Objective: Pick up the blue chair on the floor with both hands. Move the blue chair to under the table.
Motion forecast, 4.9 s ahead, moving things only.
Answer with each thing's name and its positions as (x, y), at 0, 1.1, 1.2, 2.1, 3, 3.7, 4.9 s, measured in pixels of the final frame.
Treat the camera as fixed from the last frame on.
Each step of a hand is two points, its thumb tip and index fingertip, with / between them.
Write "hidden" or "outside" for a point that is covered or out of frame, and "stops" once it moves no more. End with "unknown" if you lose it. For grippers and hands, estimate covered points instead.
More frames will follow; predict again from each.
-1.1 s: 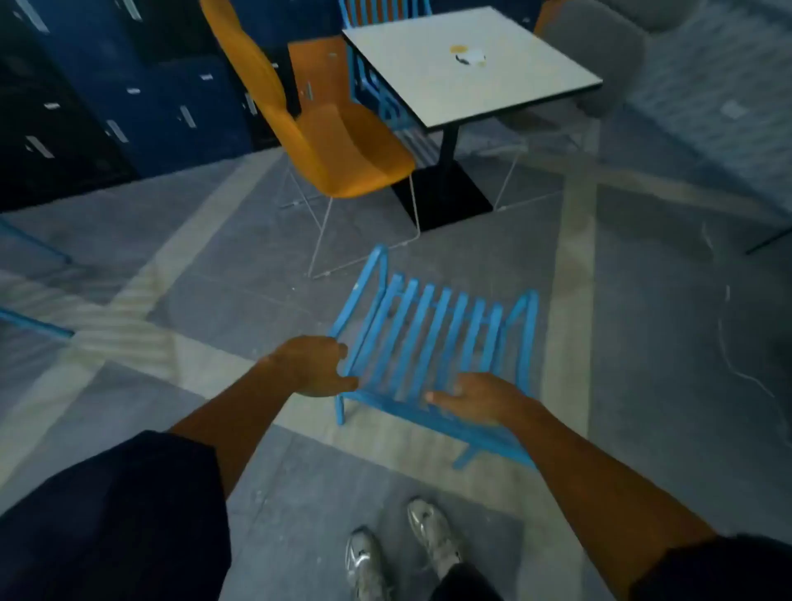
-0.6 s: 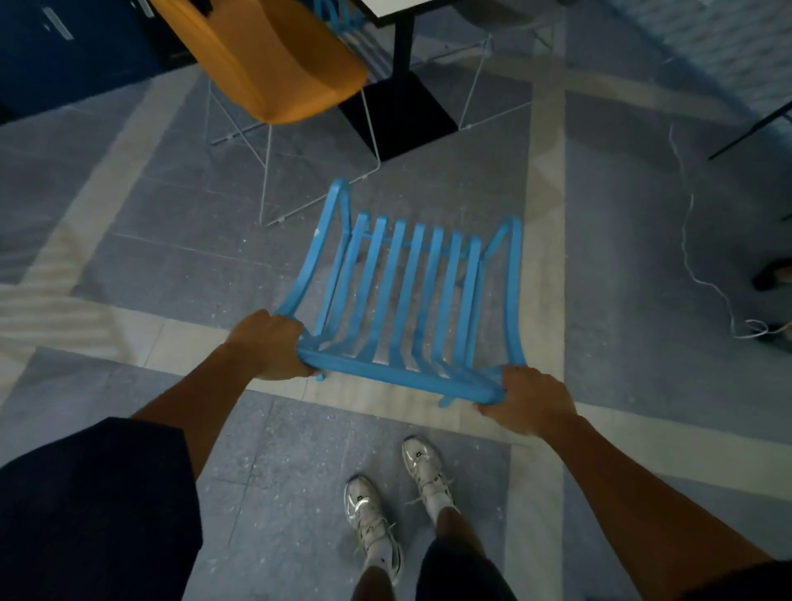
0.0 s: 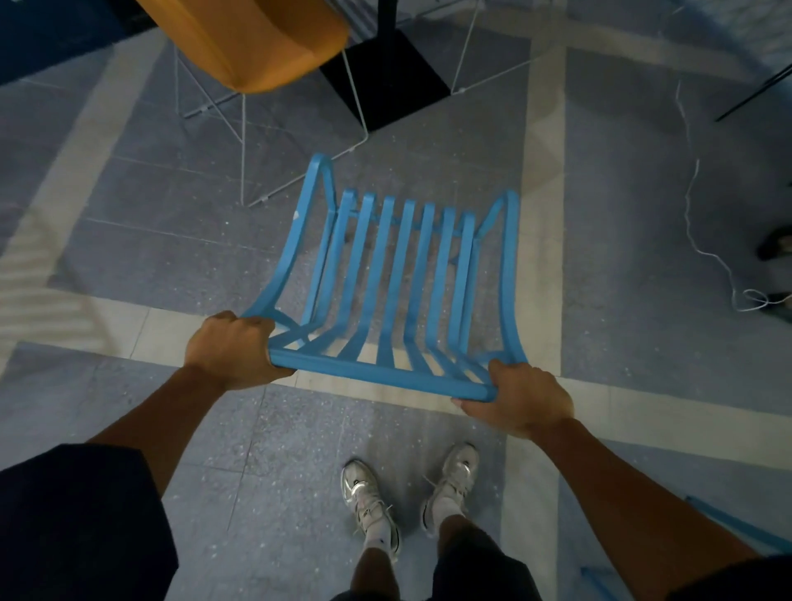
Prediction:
blue slatted metal chair: (394, 291) (575, 269) (596, 263) (668, 197) (754, 143) (761, 141) (678, 83)
left hand: (295, 364)/(263, 346) (517, 342)/(469, 331) (540, 335)/(490, 325) (648, 279)/(620, 270) (760, 216)/(722, 223) (725, 213)/(729, 224) (644, 145)/(647, 158)
right hand: (456, 401)/(489, 385) (658, 347)/(677, 334) (684, 331)/(700, 327) (756, 228)/(762, 237) outside outside (752, 81)/(741, 95)

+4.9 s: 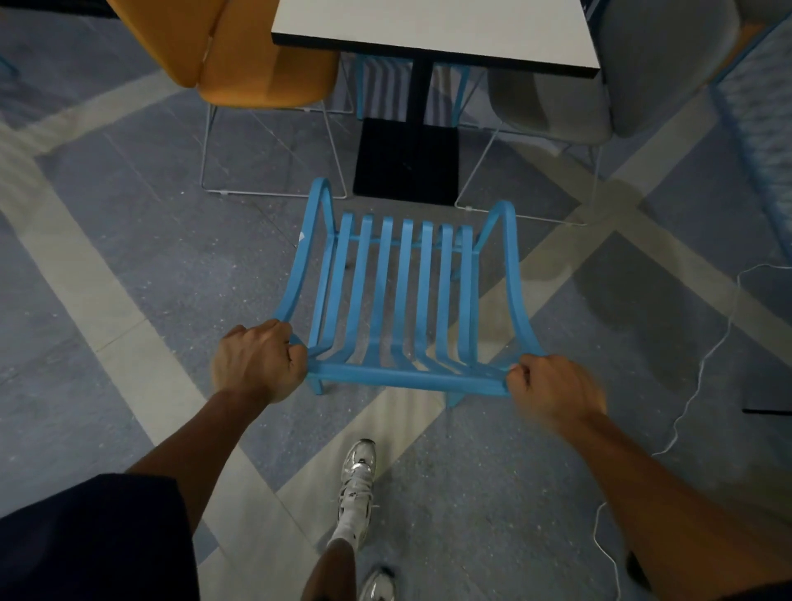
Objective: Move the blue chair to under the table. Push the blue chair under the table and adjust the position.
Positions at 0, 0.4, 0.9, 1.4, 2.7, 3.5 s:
blue slatted metal chair: (401, 304) (399, 239) (404, 191) (415, 155) (419, 140) (419, 130)
left hand: (292, 343)/(284, 359) (302, 275)/(295, 285) (314, 223)/(307, 234) (327, 186)/(321, 196) (335, 170)/(325, 185) (336, 160)/(326, 170)
right hand: (517, 367)/(526, 377) (508, 304)/(521, 321) (508, 250)/(521, 267) (510, 208)/(523, 225) (508, 175)/(525, 210) (520, 173)/(528, 191)

